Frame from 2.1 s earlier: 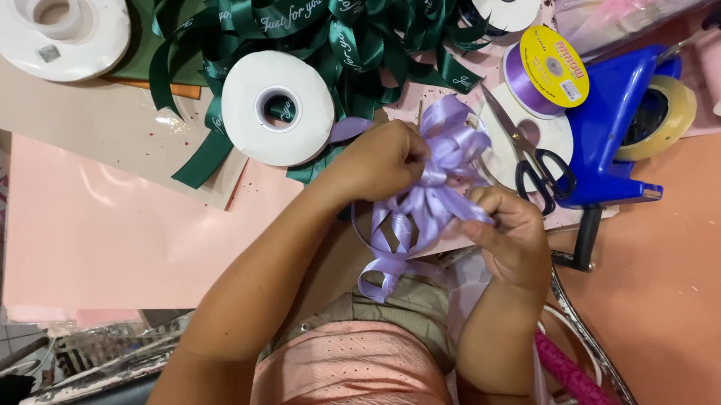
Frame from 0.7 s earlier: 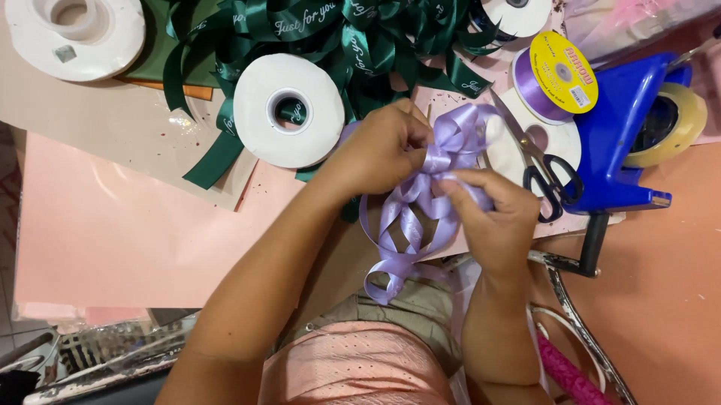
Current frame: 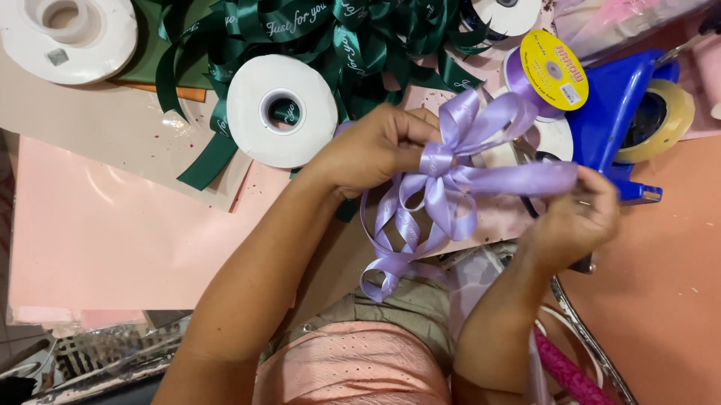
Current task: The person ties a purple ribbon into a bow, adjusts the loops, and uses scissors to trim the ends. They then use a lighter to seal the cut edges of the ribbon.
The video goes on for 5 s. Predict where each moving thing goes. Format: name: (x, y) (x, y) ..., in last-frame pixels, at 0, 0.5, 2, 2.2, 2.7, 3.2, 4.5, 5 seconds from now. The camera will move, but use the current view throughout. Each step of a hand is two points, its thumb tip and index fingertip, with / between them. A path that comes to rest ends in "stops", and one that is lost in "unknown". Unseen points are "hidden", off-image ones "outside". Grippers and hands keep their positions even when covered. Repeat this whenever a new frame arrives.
purple ribbon bow: (448, 166) (449, 171) (456, 179) (450, 180) (424, 146) (430, 168) (406, 135) (392, 119)
left hand: (451, 166)/(461, 155) (437, 167)/(453, 166) (448, 181)/(463, 173) (451, 186)/(466, 174) (420, 136)/(426, 133) (418, 171)/(438, 163) (396, 134)/(400, 126) (386, 118)/(389, 110)
right hand: (561, 177)/(577, 168) (451, 169)/(458, 165) (460, 177)/(467, 165) (473, 181)/(458, 176) (527, 253)/(526, 251) (527, 218)/(566, 177) (455, 196)/(453, 142) (437, 303)/(439, 292)

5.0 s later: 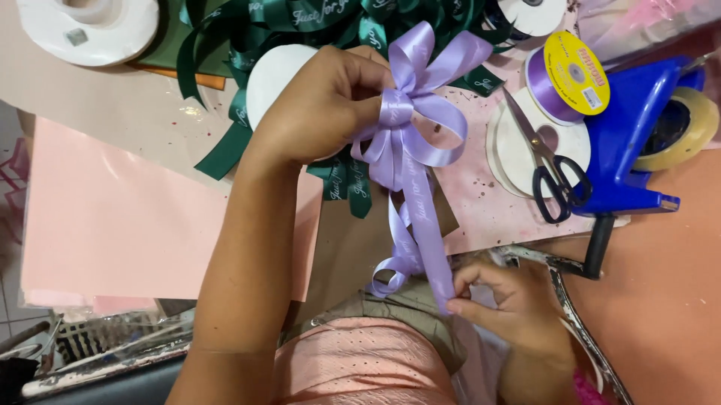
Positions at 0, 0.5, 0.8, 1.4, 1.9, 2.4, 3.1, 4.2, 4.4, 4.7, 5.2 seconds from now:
purple ribbon bow: (415, 118) (459, 178) (423, 139) (459, 136) (460, 139) (452, 132) (454, 149) (459, 162) (458, 163) (455, 163) (446, 162)
left hand: (412, 117)/(416, 109) (460, 182)/(476, 171) (406, 160)/(424, 148) (454, 135)/(464, 128) (460, 140)/(466, 144) (447, 122)/(449, 130) (443, 143)/(455, 143) (430, 153)/(437, 158) (437, 158)/(451, 162) (440, 161)/(452, 162) (445, 156)/(434, 168)
right hand: (448, 305)/(452, 294) (503, 209)/(503, 211) (573, 132)/(565, 112) (487, 102)/(479, 91) (476, 101)/(475, 92) (461, 127)/(466, 117) (449, 144)/(461, 130) (460, 155)/(489, 139) (452, 168)/(474, 151) (463, 166)/(469, 164) (565, 236)/(609, 188)

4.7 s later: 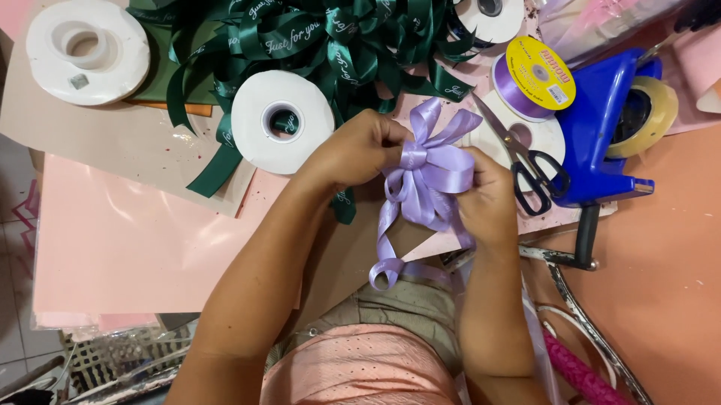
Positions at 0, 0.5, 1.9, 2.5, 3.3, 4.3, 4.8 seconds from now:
purple ribbon bow: (428, 163) (419, 163) (449, 176) (449, 174) (452, 181) (440, 167) (407, 145)
left hand: (414, 162)/(426, 162) (414, 156)/(406, 168) (427, 170)/(441, 165) (425, 165)/(438, 158) (421, 169)/(435, 166) (429, 166)/(431, 168) (404, 145)/(386, 163)
right hand: (436, 165)/(440, 162) (540, 223)/(576, 173) (451, 169)/(456, 164) (432, 185)/(445, 181) (452, 182)/(454, 178) (452, 219)/(458, 183) (499, 295)/(488, 286)

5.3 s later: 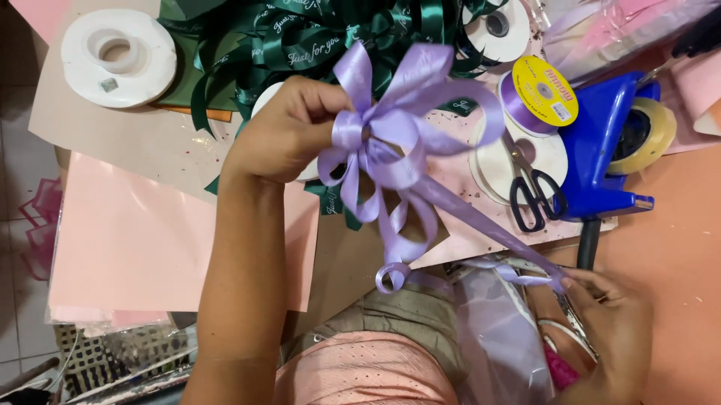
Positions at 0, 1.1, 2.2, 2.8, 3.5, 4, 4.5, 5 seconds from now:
purple ribbon bow: (389, 135) (446, 160) (449, 155) (418, 137) (410, 134) (402, 116) (401, 111) (393, 111)
black-handled scissors: (523, 169) (523, 169) (523, 169) (523, 169) (527, 155) (554, 219) (456, 213) (527, 207)
left hand: (364, 137)/(363, 141) (431, 145)/(433, 140) (435, 154)/(439, 155) (388, 129)/(393, 130) (372, 131)/(362, 144) (389, 111)/(378, 129) (385, 106)/(384, 116) (376, 110)/(379, 116)
right hand: (566, 281)/(566, 271) (416, 123)/(429, 115) (438, 163)/(453, 142) (508, 173)/(533, 152) (530, 202)/(546, 175) (546, 251)/(522, 242) (500, 262)/(426, 267) (526, 248)/(490, 257)

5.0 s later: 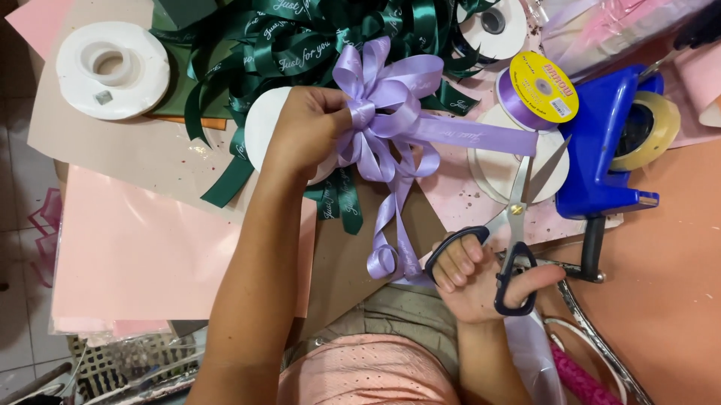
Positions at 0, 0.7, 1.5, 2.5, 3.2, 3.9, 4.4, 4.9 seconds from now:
purple ribbon bow: (383, 116) (363, 106) (381, 119) (382, 125) (372, 122) (379, 126) (387, 143) (339, 169)
black-handled scissors: (515, 214) (529, 225) (514, 209) (518, 191) (525, 189) (505, 160) stops
left hand: (366, 115)/(369, 121) (352, 104)/(352, 115) (363, 119)/(359, 131) (366, 129)/(370, 134) (351, 124)/(356, 127) (357, 125)/(354, 129) (366, 147)/(358, 152) (308, 161)/(310, 117)
right hand: (521, 251)/(485, 261) (551, 265)/(495, 272) (571, 245)/(499, 248) (557, 223)/(494, 229) (532, 214)/(495, 229) (474, 240)/(483, 239) (393, 318)/(386, 312) (528, 251)/(474, 165)

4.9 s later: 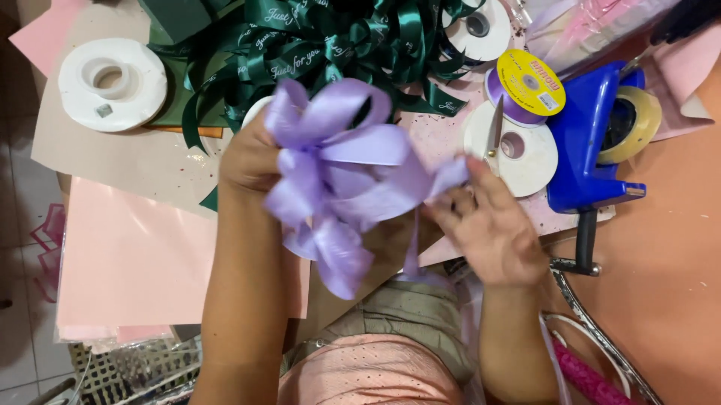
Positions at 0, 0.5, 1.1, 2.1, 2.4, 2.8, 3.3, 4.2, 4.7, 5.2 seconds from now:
purple ribbon bow: (332, 169) (306, 92) (161, 51) (170, 47) (169, 51) (169, 72) (99, 139) (91, 210) (78, 195) (307, 117)
black-handled scissors: (493, 146) (493, 146) (493, 146) (483, 172) (484, 184) (347, 208) (357, 184) (390, 181) (395, 185) (498, 158)
left hand: (303, 162)/(304, 120) (281, 77)/(299, 64) (121, 58)/(132, 30) (146, 61)/(158, 43) (140, 64)/(155, 40) (119, 98)/(153, 53) (112, 101)/(118, 119) (138, 198)/(128, 205) (129, 183)/(121, 189) (285, 131)/(286, 92)
right hand: (516, 241)/(463, 161) (473, 80)/(458, 43) (502, 99)/(495, 84) (479, 211)/(507, 198) (474, 238)/(472, 212) (399, 234)/(342, 259) (396, 216)/(356, 242) (427, 230)/(380, 243) (428, 237)/(387, 245) (500, 190)/(508, 185)

